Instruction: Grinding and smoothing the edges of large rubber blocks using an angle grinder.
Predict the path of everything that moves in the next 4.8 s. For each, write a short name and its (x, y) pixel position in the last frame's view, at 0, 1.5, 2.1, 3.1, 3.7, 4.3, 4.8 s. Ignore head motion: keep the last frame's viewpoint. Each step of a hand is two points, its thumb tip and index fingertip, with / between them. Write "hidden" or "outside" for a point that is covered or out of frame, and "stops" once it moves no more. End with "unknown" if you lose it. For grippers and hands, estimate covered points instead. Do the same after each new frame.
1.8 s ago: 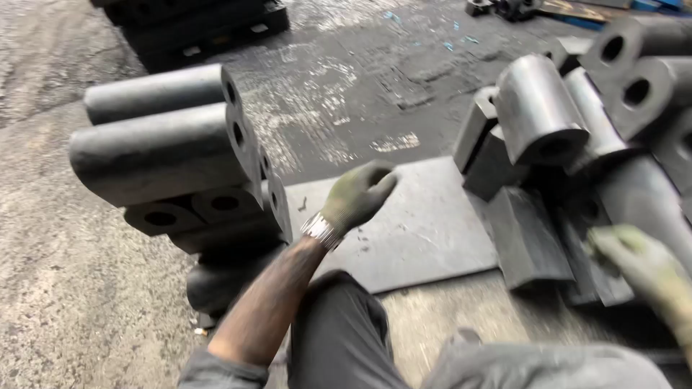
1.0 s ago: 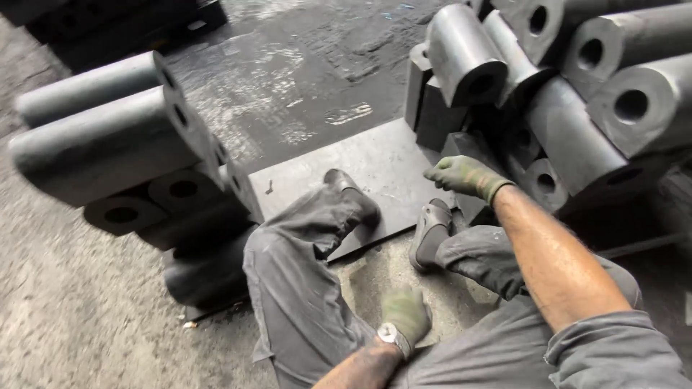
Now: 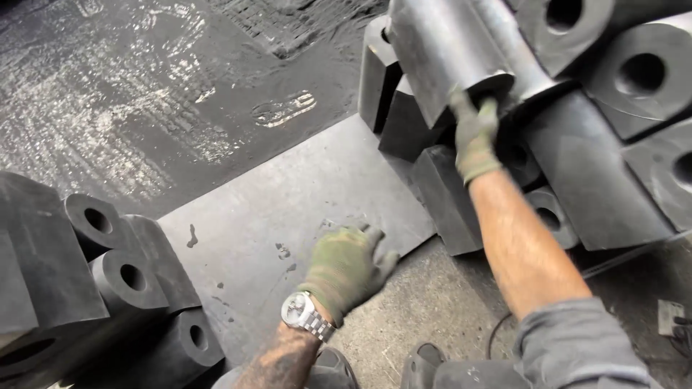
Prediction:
D-shaped black rubber block: (449, 56) (446, 139) (387, 151) (389, 210) (390, 226) (374, 220) (374, 220)
teal angle grinder with green disc: hidden hidden hidden hidden hidden (566, 383) (596, 379)
left hand: (395, 253)/(375, 237) (376, 291)/(359, 275) (367, 301)/(355, 278) (373, 283)/(356, 257) (377, 290)/(360, 262) (365, 303)/(350, 277) (418, 337)/(406, 307)
right hand: (454, 88)/(470, 87) (517, 107)/(526, 100) (410, 160)/(455, 160) (380, 242)/(388, 212) (406, 257)/(402, 208) (576, 382)/outside (473, 337)/(476, 344)

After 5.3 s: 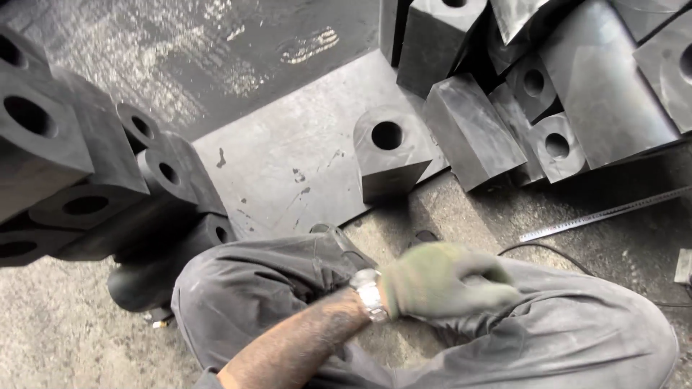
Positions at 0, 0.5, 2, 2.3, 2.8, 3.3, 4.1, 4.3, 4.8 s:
teal angle grinder with green disc: (577, 292) (548, 199) (470, 183) (450, 178) (438, 194) (437, 194) (426, 201) (436, 189) (429, 203)
left hand: (509, 301)/(500, 289) (501, 292)/(498, 270) (463, 225)/(459, 216) (446, 204)/(444, 199) (449, 239)/(444, 229) (447, 242)/(441, 233) (430, 239)/(423, 224) (437, 231)/(433, 229) (430, 260)/(416, 250)
right hand: (585, 247)/(569, 242) (583, 234)/(511, 208) (468, 208)/(466, 201) (467, 194)/(450, 198) (446, 198)/(432, 204) (444, 200)/(429, 205) (430, 202)/(420, 204) (439, 192)/(426, 195) (427, 199)/(416, 202)

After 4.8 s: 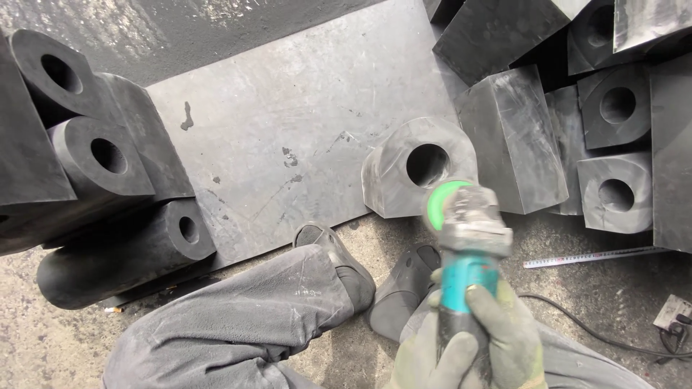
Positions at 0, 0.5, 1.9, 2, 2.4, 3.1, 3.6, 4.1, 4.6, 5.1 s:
teal angle grinder with green disc: (468, 274) (444, 276) (476, 297) (503, 287) (482, 288) (463, 297) (479, 298) (501, 295) (572, 322) (516, 292)
left hand: (454, 348)/(436, 323) (450, 342)/(440, 309) (478, 364)/(477, 323) (499, 350)/(488, 327) (484, 360)/(473, 310) (461, 361)/(448, 330) (467, 367)/(452, 336) (504, 377)/(503, 352) outside/(531, 333) (503, 378)/(475, 318)
right hand: (474, 287)/(451, 271) (456, 287)/(439, 271) (480, 306)/(460, 287) (507, 301)/(482, 282) (482, 307)/(460, 288) (476, 318)/(461, 299) (483, 321)/(464, 300) (500, 310)/(478, 291) (592, 330)/(538, 298) (514, 329)/(509, 300)

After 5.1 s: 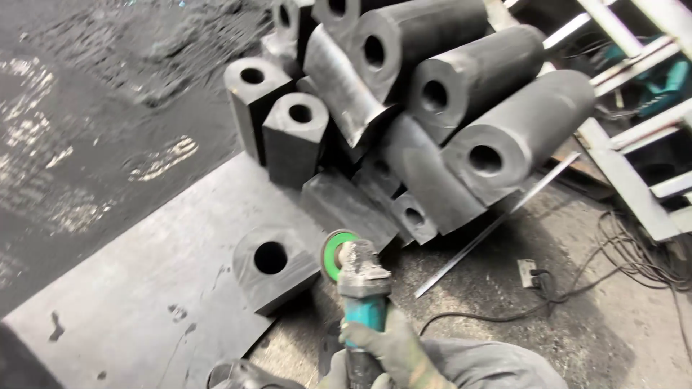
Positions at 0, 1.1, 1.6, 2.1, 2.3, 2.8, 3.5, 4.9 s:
D-shaped black rubber block: (275, 268) (275, 268) (275, 268) (275, 268) (298, 258) (296, 262) (285, 268) (281, 268)
teal angle grinder with green disc: (362, 305) hidden (410, 277) (408, 314) (402, 307) (382, 312) (355, 331) (340, 330)
left hand: (392, 378)/(364, 343) (292, 373)/(264, 348) (266, 370)/(248, 366) (282, 268)/(264, 238) (295, 248)/(277, 217) (286, 250)/(265, 240) (259, 244)/(272, 233) (255, 244)/(269, 232)

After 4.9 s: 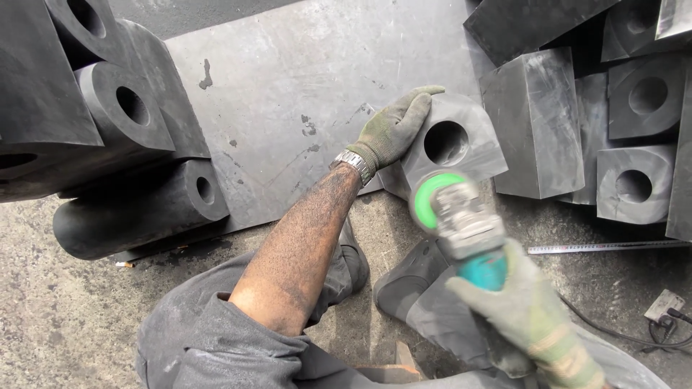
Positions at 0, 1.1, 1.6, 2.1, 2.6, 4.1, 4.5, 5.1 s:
D-shaped black rubber block: (448, 147) (435, 149) (439, 151) (442, 151) (450, 148) (425, 168) stops
teal angle grinder with green disc: (478, 257) (489, 244) (528, 242) (531, 246) (520, 258) (472, 295) (507, 268) (513, 263)
left hand: (427, 97)/(443, 89) (425, 102)/(442, 95) (427, 102)/(441, 94) (425, 99)/(442, 93) (426, 94)/(444, 89) (420, 151)/(450, 113) (432, 101)/(421, 111) (428, 98)/(418, 110)
right hand: (448, 280)/(482, 253) (456, 259)/(487, 241) (499, 257)/(520, 242) (500, 260)/(527, 241) (492, 282)/(518, 259) (457, 327)/(484, 275) (473, 293)/(506, 264) (487, 288)/(512, 263)

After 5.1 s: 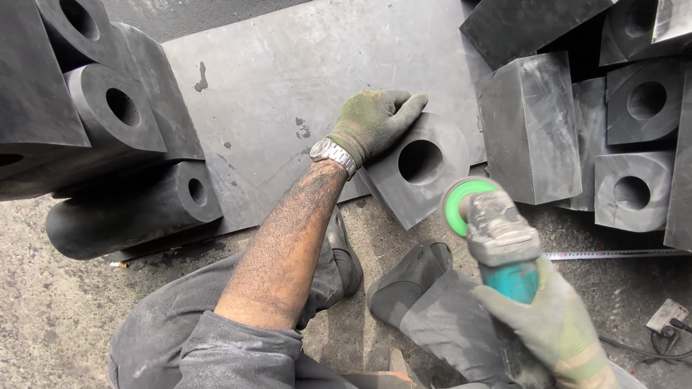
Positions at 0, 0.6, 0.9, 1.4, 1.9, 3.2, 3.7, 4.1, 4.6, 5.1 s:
teal angle grinder with green disc: (506, 268) (494, 286) (492, 282) (491, 263) (491, 262) (500, 261) (507, 249) (504, 255) (515, 258) (533, 262)
left hand: (422, 99)/(413, 111) (427, 99)/(413, 111) (428, 101)/(411, 115) (422, 101)/(412, 117) (424, 99)/(415, 115) (421, 95)/(411, 118) (420, 98)/(405, 123) (421, 98)/(400, 121) (423, 96)/(402, 123) (424, 95)/(408, 117)
right hand: (478, 293)/(505, 267) (470, 312)/(493, 271) (464, 307)/(490, 275) (460, 283)/(487, 259) (463, 283)/(488, 252) (465, 272)/(496, 254) (469, 264)/(501, 247) (471, 268)/(499, 248) (484, 273)/(511, 245) (502, 276)/(523, 258)

